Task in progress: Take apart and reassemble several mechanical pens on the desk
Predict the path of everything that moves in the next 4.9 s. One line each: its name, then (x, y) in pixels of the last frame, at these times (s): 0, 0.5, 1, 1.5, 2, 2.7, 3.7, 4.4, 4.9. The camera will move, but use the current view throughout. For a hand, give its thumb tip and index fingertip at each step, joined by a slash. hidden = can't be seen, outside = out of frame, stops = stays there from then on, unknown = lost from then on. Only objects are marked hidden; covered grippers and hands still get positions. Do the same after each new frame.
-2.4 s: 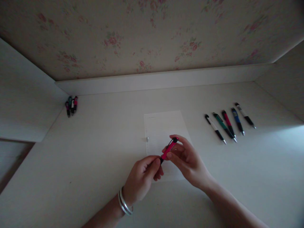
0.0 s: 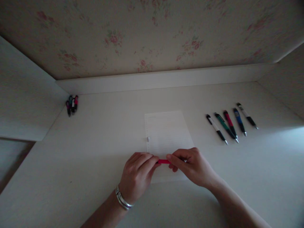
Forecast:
pink pen with barcode label: (165, 161) (165, 158) (163, 161) (165, 158) (164, 157) (163, 156) (165, 158) (167, 164) (173, 160)
left hand: (158, 164)/(160, 161) (157, 162)/(159, 157) (158, 164)/(160, 160) (157, 162)/(159, 157) (156, 160)/(157, 155) (157, 160)/(159, 156) (159, 164)/(160, 159) (164, 170)/(163, 166) (163, 171)/(172, 179)
right hand: (167, 156)/(169, 168) (167, 161)/(163, 155) (165, 157)/(171, 175) (166, 160)/(164, 157) (168, 161)/(163, 151) (169, 159)/(164, 148) (170, 156)/(166, 154) (167, 169)/(167, 165) (178, 149)/(172, 151)

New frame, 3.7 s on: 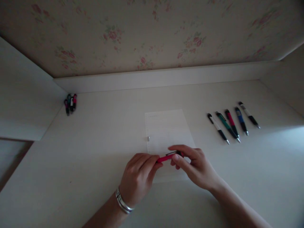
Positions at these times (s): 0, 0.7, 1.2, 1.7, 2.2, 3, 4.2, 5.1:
pink pen with barcode label: (166, 158) (168, 164) (174, 160) (174, 159) (175, 162) (185, 143) (184, 143) (178, 147)
black pen grip section: hidden hidden (166, 171) (167, 171) (169, 173) (179, 151) (177, 151) (170, 156)
silver pen tip cone: (148, 138) (148, 138) (148, 138) (148, 138) (148, 138) (151, 138) (164, 161) (163, 162)
left hand: (160, 164)/(161, 159) (165, 170)/(164, 166) (164, 171)/(173, 179) (171, 181)/(171, 186) (174, 182)/(174, 189) (151, 145)/(155, 141) (166, 163)/(165, 159) (169, 164)/(167, 163)
right hand: (172, 156)/(167, 154) (168, 169)/(168, 165) (180, 149)/(173, 151) (182, 153)/(173, 138) (174, 160)/(176, 158) (190, 133)/(194, 122) (188, 134)/(192, 125) (182, 141)/(190, 129)

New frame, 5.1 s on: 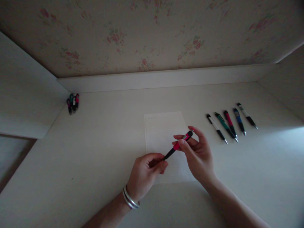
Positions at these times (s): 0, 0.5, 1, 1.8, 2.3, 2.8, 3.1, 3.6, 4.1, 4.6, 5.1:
pink pen with barcode label: (178, 146) (176, 147) (177, 149) (176, 146) (177, 151) (175, 149) (174, 151) (170, 148) (184, 151) (200, 139) (179, 116)
black pen grip section: (169, 154) (168, 156) (167, 159) (168, 157) (169, 162) (168, 161) (167, 164) (170, 167) (173, 169) (192, 147) (167, 116)
silver pen tip cone: (163, 160) hidden hidden hidden hidden hidden hidden hidden hidden (186, 152) (160, 116)
left hand: (168, 162)/(167, 161) (168, 163)/(168, 163) (168, 164)/(168, 161) (168, 164)/(168, 160) (171, 172)/(170, 160) (171, 170)/(168, 176) (168, 170)/(165, 181) (170, 166)/(166, 178) (177, 178)/(171, 180) (157, 160)/(162, 153) (164, 167)/(167, 161)
right hand: (181, 140)/(189, 128) (174, 143)/(180, 131) (171, 150)/(173, 142) (175, 150)/(171, 134) (171, 155)/(174, 151) (171, 153)/(167, 145) (167, 157)/(168, 155) (165, 158)/(164, 156) (195, 132)/(189, 152) (196, 121)/(192, 124) (165, 108)/(166, 117)

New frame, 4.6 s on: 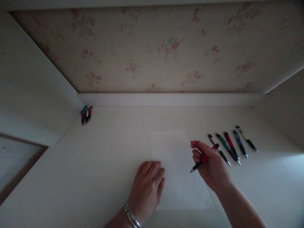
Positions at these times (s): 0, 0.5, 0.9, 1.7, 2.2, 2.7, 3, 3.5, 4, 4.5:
pink pen with barcode label: (204, 159) (184, 136) (181, 137) (181, 136) (183, 139) (190, 154) (189, 153) (214, 149) (213, 143) (215, 145)
black pen grip section: (196, 167) (172, 134) (170, 139) (171, 139) (178, 142) (187, 145) (192, 147) (221, 156) (220, 154) (219, 153)
silver pen tip cone: (191, 172) (167, 134) (167, 140) (168, 139) (181, 142) (199, 145) (197, 140) (230, 165) hidden hidden
left hand: (162, 178)/(166, 171) (169, 187)/(172, 180) (168, 187)/(172, 180) (168, 187)/(172, 180) (169, 187)/(172, 179) (169, 187)/(172, 179) (168, 186)/(172, 179) (169, 187)/(172, 180) (168, 185)/(172, 178) (150, 170)/(154, 167)
right hand: (199, 142)/(195, 143) (171, 127)/(171, 135) (171, 134)/(171, 137) (170, 134)/(171, 138) (172, 132)/(173, 128) (192, 154)/(188, 151) (190, 153)/(190, 143) (216, 154)/(218, 152) (207, 155)/(205, 153) (203, 157)/(199, 156)

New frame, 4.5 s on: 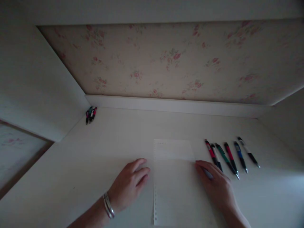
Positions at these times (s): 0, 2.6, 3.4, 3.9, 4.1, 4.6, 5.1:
pink pen with black grip: (94, 114) (102, 113) (101, 114) (111, 115) (116, 116) (182, 171) (179, 171)
left hand: (145, 174)/(149, 172) (98, 119)/(97, 121) (96, 119)/(94, 117) unknown
right hand: (199, 167)/(196, 165) (198, 167)/(195, 166) (197, 166)/(194, 165) (198, 167)/(195, 166) (198, 165)/(196, 164) (177, 165)/(173, 168) (185, 163)/(182, 166)

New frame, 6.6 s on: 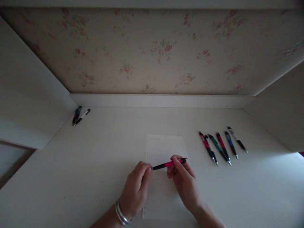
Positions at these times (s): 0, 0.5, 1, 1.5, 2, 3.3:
pink pen with black grip: (169, 164) (167, 165) (168, 164) (168, 165) (170, 168) (174, 173)
left hand: (150, 168)/(153, 173) (143, 161)/(148, 171) (149, 163)/(148, 178) (149, 166)/(153, 174) (151, 168)/(151, 190) (150, 168)/(149, 187)
right hand: (176, 159)/(172, 159) (176, 162)/(171, 161) (175, 161)/(170, 160) (176, 163)/(171, 162) (178, 164)/(173, 165) (181, 169)/(176, 173)

